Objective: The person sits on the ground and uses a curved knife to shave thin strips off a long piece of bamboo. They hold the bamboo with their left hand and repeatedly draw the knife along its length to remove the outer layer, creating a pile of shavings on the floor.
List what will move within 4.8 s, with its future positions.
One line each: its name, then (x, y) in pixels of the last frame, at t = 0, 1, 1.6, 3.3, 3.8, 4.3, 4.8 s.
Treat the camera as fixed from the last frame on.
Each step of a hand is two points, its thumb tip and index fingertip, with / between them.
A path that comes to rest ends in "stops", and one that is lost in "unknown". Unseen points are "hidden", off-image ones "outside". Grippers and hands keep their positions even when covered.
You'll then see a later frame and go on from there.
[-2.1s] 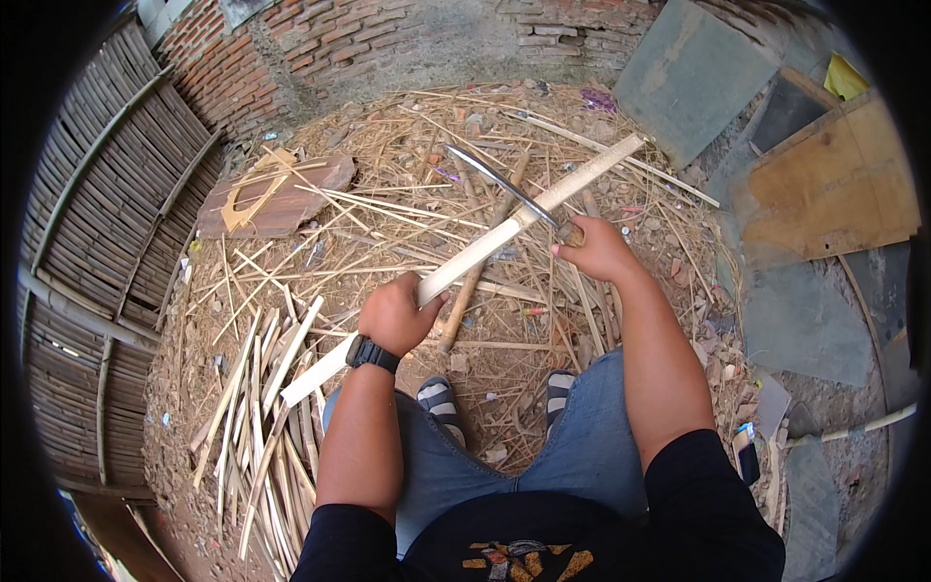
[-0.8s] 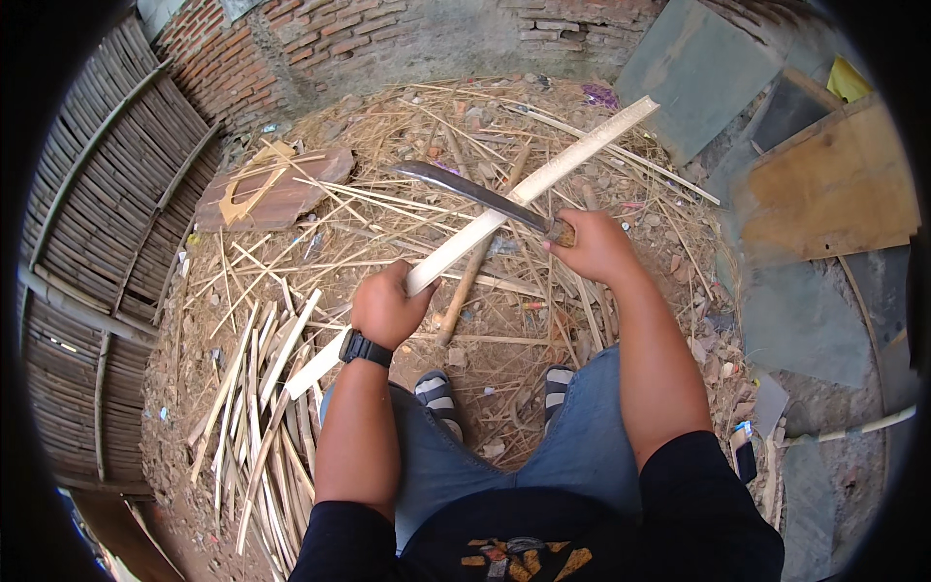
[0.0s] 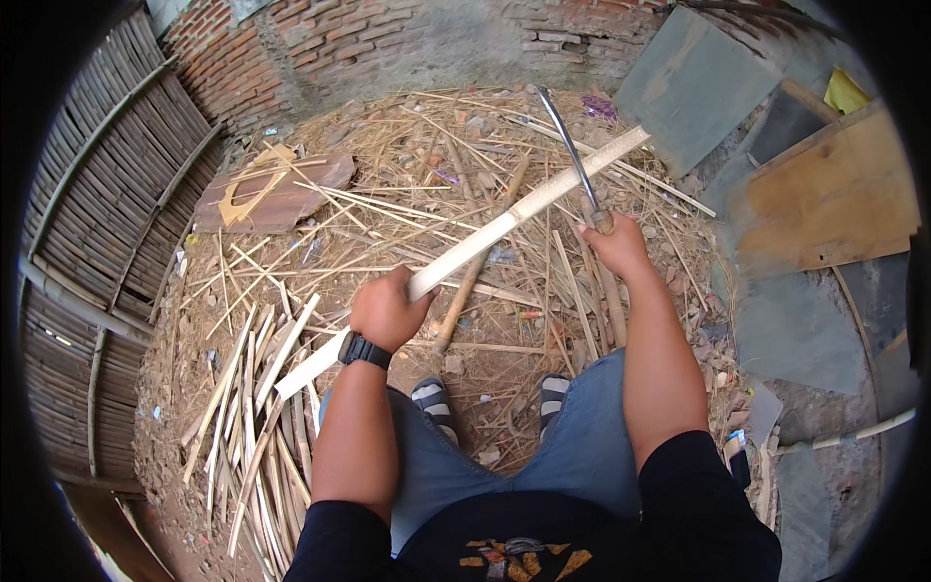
long pale bamboo strip: (471, 246) (468, 244) (470, 246) (471, 249) (481, 264) (471, 248) (467, 240)
curved knife with wooden handle: (575, 160) (507, 191) (531, 178) (532, 179) (521, 195) (520, 188) (515, 185)
left hand: (435, 290)/(409, 290) (433, 292)/(407, 293) (433, 293)/(408, 292) (436, 295)/(411, 292) (450, 304)/(422, 301) (435, 295)/(410, 293) (432, 290)/(406, 291)
right hand: (582, 228)/(598, 218) (553, 250)/(565, 222) (562, 242)/(578, 228) (559, 245)/(572, 231) (554, 252)/(566, 226) stops

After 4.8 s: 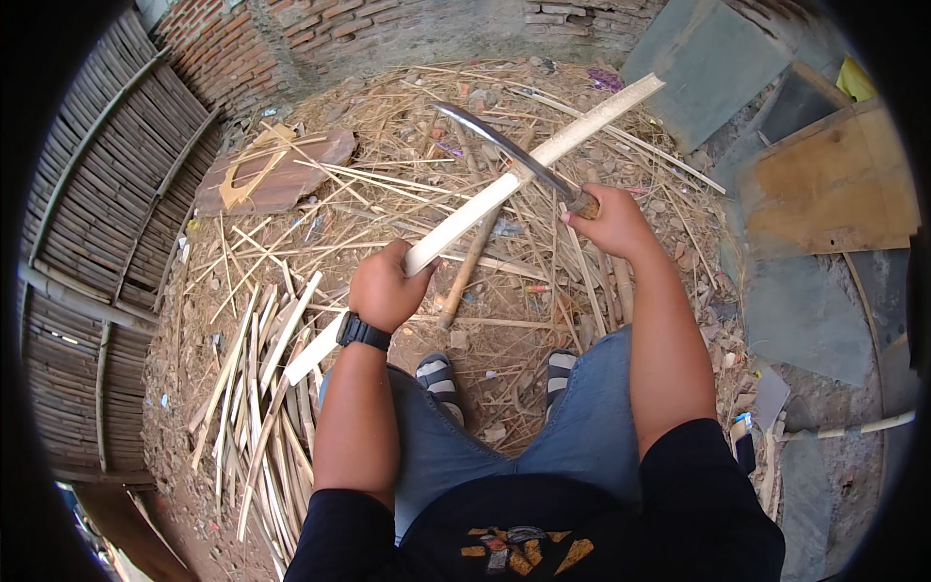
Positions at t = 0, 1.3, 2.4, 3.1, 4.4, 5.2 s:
long pale bamboo strip: (471, 212) (473, 214) (467, 211) (470, 208) (477, 192) (474, 219)
curved knife with wooden handle: (521, 156) (585, 127) (590, 126) (581, 122) (512, 142) (510, 164)
right hand: (567, 219)/(580, 194) (589, 198)/(605, 184) (586, 199)/(602, 191) (587, 200)/(601, 188) (560, 211)/(575, 191) (559, 223)/(571, 195)

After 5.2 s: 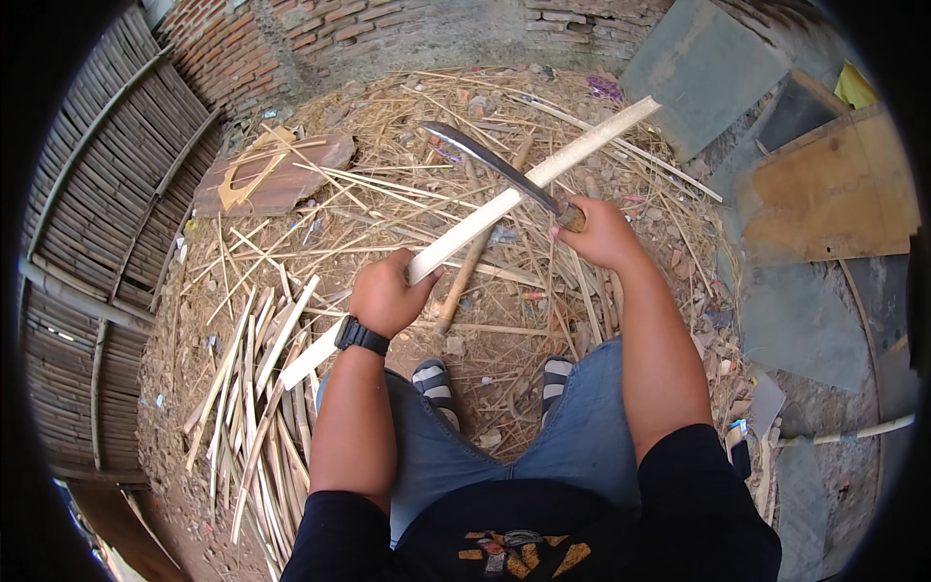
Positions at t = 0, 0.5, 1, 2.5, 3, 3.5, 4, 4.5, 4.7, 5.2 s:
long pale bamboo strip: (473, 226) (473, 226) (476, 228) (483, 246) (482, 250) (481, 254) (473, 256) (472, 257) (473, 255) (488, 241)
curved knife with wooden handle: (509, 172) (524, 160) (520, 168) (513, 183) (511, 191) (508, 201) (507, 201) (507, 202) (506, 197) (492, 195)
left hand: (440, 274)/(413, 275) (440, 274)/(413, 276) (444, 275)/(415, 277) (458, 284)/(426, 284) (458, 286)/(426, 284) (457, 288)/(423, 288) (457, 288)/(422, 288) (457, 287)/(422, 288) (456, 286)/(424, 286) (464, 281)/(430, 282)
right hand: (557, 230)/(569, 203) (561, 224)/(575, 198) (560, 232)/(574, 201) (556, 243)/(566, 210) (552, 247)/(560, 215) (545, 253)/(557, 222) (544, 256)/(557, 223) (544, 255)/(558, 222) (545, 251)/(557, 219) (539, 249)/(548, 220)

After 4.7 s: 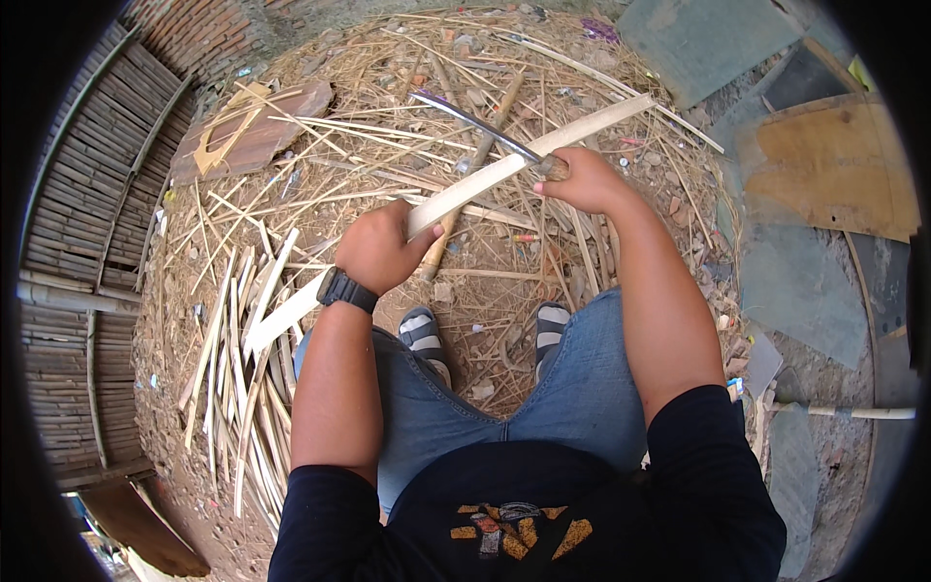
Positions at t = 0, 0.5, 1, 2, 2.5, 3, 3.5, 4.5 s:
long pale bamboo strip: (457, 195) (474, 179) (474, 159) (468, 157) (469, 157) (468, 164) (473, 183) (467, 188)
curved knife with wooden handle: (493, 132) (477, 131) (481, 115) (472, 126) (461, 133) (514, 98) (497, 120) (487, 134)
right hand: (538, 190)/(550, 156) (531, 188)/(540, 157) (528, 178)/(545, 157) (525, 184)/(541, 155) (522, 185)/(538, 162) (546, 167)/(563, 153) (540, 180)/(552, 151) (535, 191)/(545, 160)

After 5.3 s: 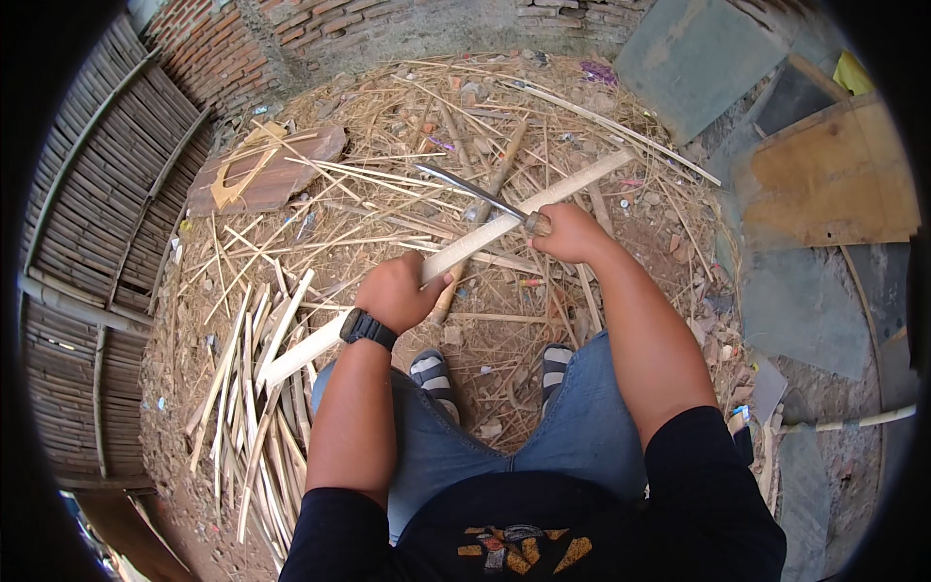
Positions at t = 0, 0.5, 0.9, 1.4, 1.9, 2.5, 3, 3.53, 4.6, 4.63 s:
long pale bamboo strip: (467, 244) (475, 233) (489, 224) (474, 211) (469, 198) (463, 190) (462, 194) stops
curved knife with wooden handle: (487, 196) (493, 175) (505, 156) (483, 166) (460, 191) (469, 176) (460, 195) (466, 189) (489, 170) (486, 172)
left hand: (450, 278)/(414, 278) (451, 272)/(419, 274) (460, 270)/(427, 274) (443, 261)/(413, 263) (431, 255)/(404, 256) stops
right hand: (533, 245)/(542, 220) (542, 234)/(545, 200) (543, 225)/(550, 192) (544, 220)/(554, 195) (533, 228)/(541, 204) (542, 220)/(554, 197) (536, 231)/(543, 202) (540, 228)/(549, 198) (545, 223)/(556, 196) (546, 223)/(556, 196)

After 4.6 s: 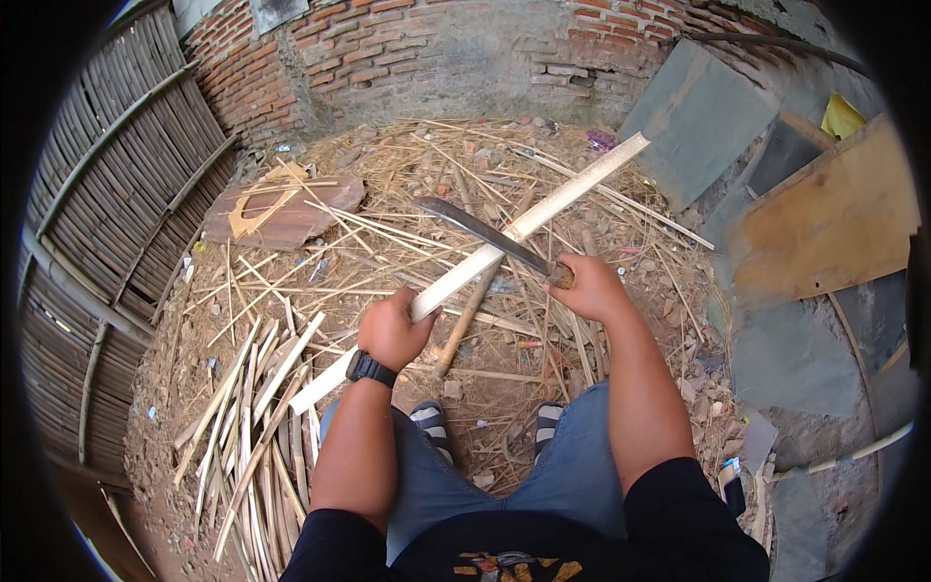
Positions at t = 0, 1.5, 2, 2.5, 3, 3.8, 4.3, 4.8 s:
long pale bamboo strip: (476, 262) (478, 270) (478, 270) (478, 273) (481, 279) (480, 284) (484, 294) (485, 297)
curved knife with wooden handle: (498, 239) (536, 213) (534, 215) (533, 219) (526, 224) (522, 232) (517, 237) (516, 240)
left hand: (437, 312)/(414, 311) (444, 314)/(417, 315) (444, 315)/(416, 316) (444, 318)/(419, 316) (451, 321)/(423, 320) (451, 324)/(423, 321) (457, 329)/(432, 324) (459, 332)/(433, 325)
right hand: (548, 288)/(558, 263) (562, 277)/(580, 254) (558, 279)/(574, 255) (557, 280)/(570, 263) (554, 284)/(568, 261) (551, 289)/(567, 261) (548, 292)/(556, 263) (547, 294)/(556, 265)

